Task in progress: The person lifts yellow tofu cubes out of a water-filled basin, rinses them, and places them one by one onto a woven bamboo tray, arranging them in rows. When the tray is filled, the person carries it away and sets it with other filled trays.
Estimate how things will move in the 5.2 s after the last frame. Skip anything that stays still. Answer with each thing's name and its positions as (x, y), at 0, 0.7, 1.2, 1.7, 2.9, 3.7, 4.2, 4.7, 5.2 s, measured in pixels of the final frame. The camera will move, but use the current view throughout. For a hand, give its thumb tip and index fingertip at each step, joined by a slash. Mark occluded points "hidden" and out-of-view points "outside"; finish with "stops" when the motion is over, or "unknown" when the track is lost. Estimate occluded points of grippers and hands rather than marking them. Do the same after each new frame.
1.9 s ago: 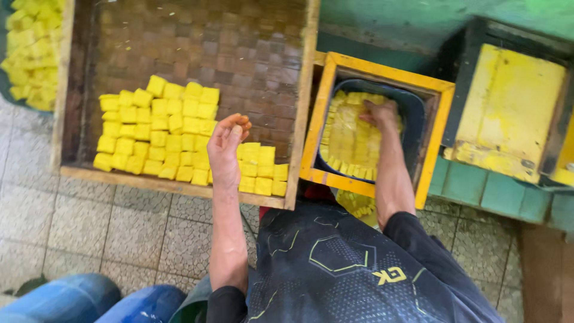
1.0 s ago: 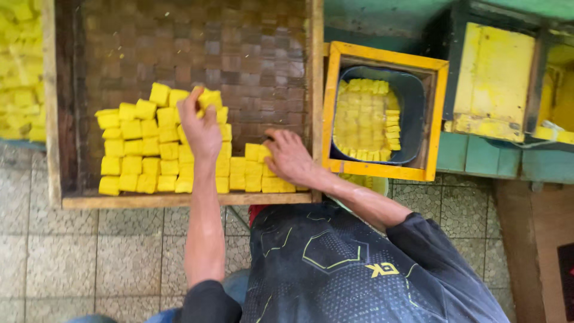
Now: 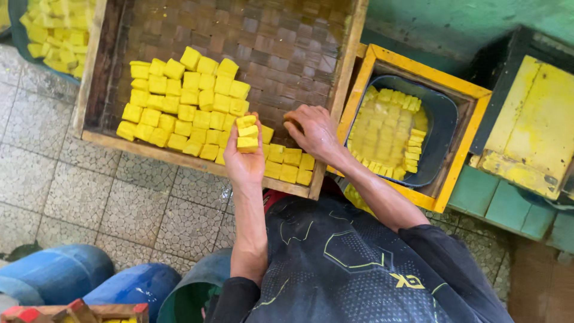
stack of yellow tofu cubes: (248, 133) (294, 135) (415, 115) hidden hidden hidden hidden hidden hidden
stack of yellow tofu cubes: hidden hidden hidden hidden (241, 105) (208, 115) (203, 126) (174, 117) (203, 95)
left hand: (229, 126)/(240, 115) (266, 126)/(292, 106) (326, 144)/(338, 136) (314, 141)/(322, 134) (209, 141)/(216, 135) (191, 103)/(194, 95) (185, 119)/(196, 109) (147, 121)/(158, 103) (163, 96)/(190, 68)
right hand: (285, 128)/(286, 117) (292, 158)/(291, 116) (414, 125)/(412, 114) (405, 155)/(406, 143) (245, 110)/(249, 95) (205, 96)/(201, 73) (196, 54)/(200, 40) (171, 83)/(171, 57) (195, 109)/(211, 60)

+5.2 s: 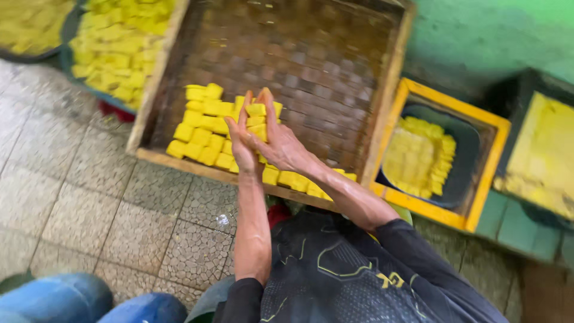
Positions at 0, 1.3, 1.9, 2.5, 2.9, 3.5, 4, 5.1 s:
small bunch of yellow tofu cubes: hidden (269, 113) (375, 107) (396, 137) hidden hidden hidden hidden
yellow tofu cube: hidden hidden (232, 121) (348, 139) (414, 129) hidden hidden hidden
stack of yellow tofu cubes: hidden hidden hidden hidden hidden (235, 131) (245, 123) (201, 133)
left hand: (223, 119)/(244, 95) (254, 104)/(257, 93) (231, 127)/(221, 114) (344, 143)/(344, 128) (391, 144)/(391, 128) (240, 132)/(236, 121) (244, 127)/(237, 111) (176, 132)/(189, 122)
right hand: (250, 132)/(266, 88) (269, 111)/(270, 97) (372, 114)/(378, 94) (400, 141)/(401, 129) (411, 136)/(413, 128) (388, 115)/(388, 110) (266, 150)/(267, 136) (234, 117)/(235, 104)

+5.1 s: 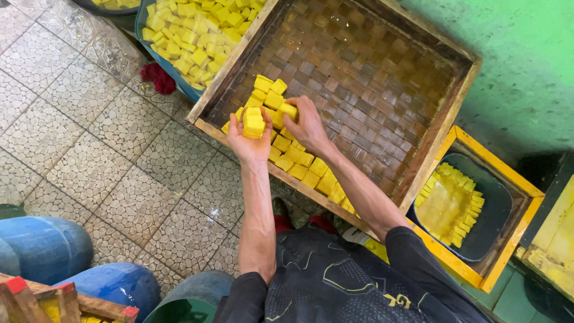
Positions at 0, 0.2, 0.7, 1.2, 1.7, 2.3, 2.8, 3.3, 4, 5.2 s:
stack of yellow tofu cubes: (254, 123) (251, 124) (253, 120) (255, 118) (318, 103) (436, 207) (438, 203) (441, 198) (441, 198) hidden
small bunch of yellow tofu cubes: hidden hidden hidden hidden hidden hidden (350, 189) (339, 188) (328, 166) (432, 189)
yellow tofu cube: hidden hidden hidden hidden hidden hidden hidden hidden (289, 140) (300, 150)
left hand: (230, 116)/(244, 110) (226, 118)/(242, 111) (216, 120)/(242, 103) (213, 117)/(236, 100) (295, 95)/(313, 79) (367, 121)/(376, 113) (307, 124)/(304, 113) (322, 183)/(333, 174) (288, 144)/(282, 131) (298, 153)/(292, 141)
right hand: (287, 118)/(291, 106) (282, 110)/(289, 95) (264, 118)/(264, 102) (270, 136)/(272, 119) (308, 113)/(325, 83) (438, 199)/(451, 190) (441, 172)/(447, 166) (337, 196)/(342, 185) (327, 174)/(328, 153) (444, 191)/(439, 185)

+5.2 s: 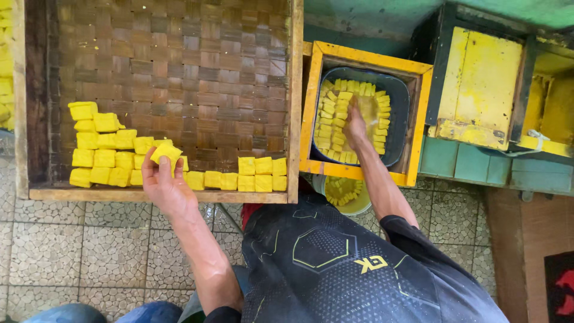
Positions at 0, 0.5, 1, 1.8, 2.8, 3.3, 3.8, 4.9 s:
yellow tofu cube: (166, 154) (149, 164) (145, 155) hidden hidden hidden hidden hidden
stack of yellow tofu cubes: hidden hidden hidden (105, 178) (71, 182) (59, 169) (224, 119) (344, 114)
left hand: (164, 159)/(152, 150) (147, 168)/(136, 160) (142, 160)/(135, 150) (94, 167)/(102, 152) (70, 185)/(81, 162) (50, 174)/(57, 134) (162, 110)/(178, 70) (125, 165)/(123, 150)
right hand: (353, 102)/(350, 97) (353, 97)/(360, 94) (177, 150)/(174, 133) (119, 115)/(123, 104) (102, 127)/(93, 108) (123, 180)/(82, 143) (232, 112)/(229, 85) (351, 137)/(359, 107)

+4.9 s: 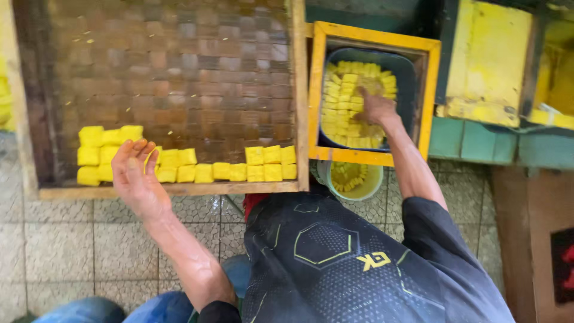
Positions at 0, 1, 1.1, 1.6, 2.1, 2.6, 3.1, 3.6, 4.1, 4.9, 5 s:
woven bamboo tray with wooden frame: (161, 67) (161, 67) (161, 67) (161, 67) (161, 67) (161, 67) (161, 67) (161, 67) (161, 67) (153, 49) (148, 45)
stack of yellow tofu cubes: (348, 97) (342, 107) (342, 107) (342, 107) hidden hidden hidden hidden hidden hidden hidden
stack of yellow tofu cubes: (175, 160) (153, 154) (151, 148) (138, 156) (118, 178) (204, 135) (360, 92) (358, 89) (358, 89) hidden hidden
left hand: (132, 160)/(128, 145) (137, 138)/(139, 122) (138, 141)/(138, 126) (116, 157)/(129, 142) (85, 194)/(101, 173) (166, 133)/(191, 102) (213, 139)/(226, 119) (191, 152)/(200, 135) (236, 159)/(225, 147) (226, 201)/(227, 182) (220, 202)/(219, 180)
right hand: (356, 120)/(362, 88) (167, 162)/(160, 144) (176, 165)/(161, 143) (148, 156)/(143, 139) (155, 159)/(146, 146) (206, 154)/(201, 114) (353, 94)/(365, 69) (347, 119)/(366, 108) (352, 122)/(362, 110) (320, 86)/(314, 78) (304, 87)/(297, 78)

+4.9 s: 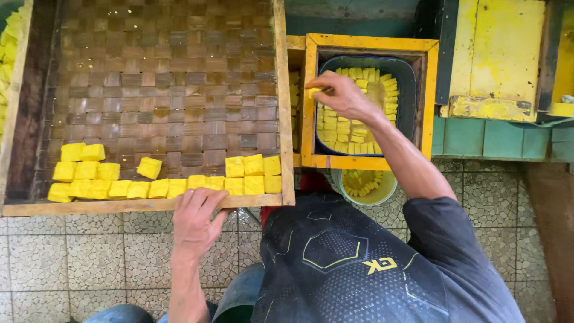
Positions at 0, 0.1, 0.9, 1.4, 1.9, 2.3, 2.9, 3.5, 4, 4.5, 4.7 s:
woven bamboo tray with wooden frame: (152, 76) (147, 73) (159, 79) (166, 74) stops
yellow tofu cube: (149, 168) (149, 168) (149, 168) (160, 168) (365, 75) (365, 84) hidden hidden hidden hidden hidden
stack of yellow tofu cubes: hidden hidden hidden hidden (111, 157) (111, 157) (111, 157) (111, 149) (115, 141) (116, 208) (117, 215)
left hand: (225, 214)/(224, 195) (218, 215)/(215, 195) (242, 204)/(240, 190) (168, 189)/(163, 187) (197, 175)/(194, 174) (214, 176)/(211, 175) (105, 171)/(89, 164) (107, 153)/(93, 135) (121, 141)/(104, 132) (95, 213)/(94, 203) (107, 224)/(105, 213)
right hand: (315, 96)/(310, 88) (300, 98)/(293, 90) (311, 76)/(313, 73) (184, 169)/(175, 154) (366, 76)/(373, 67) (363, 88)/(362, 78) (235, 124)/(230, 117) (127, 151)/(122, 141) (139, 138)/(115, 124) (120, 165)/(115, 151) (117, 163)/(117, 150)

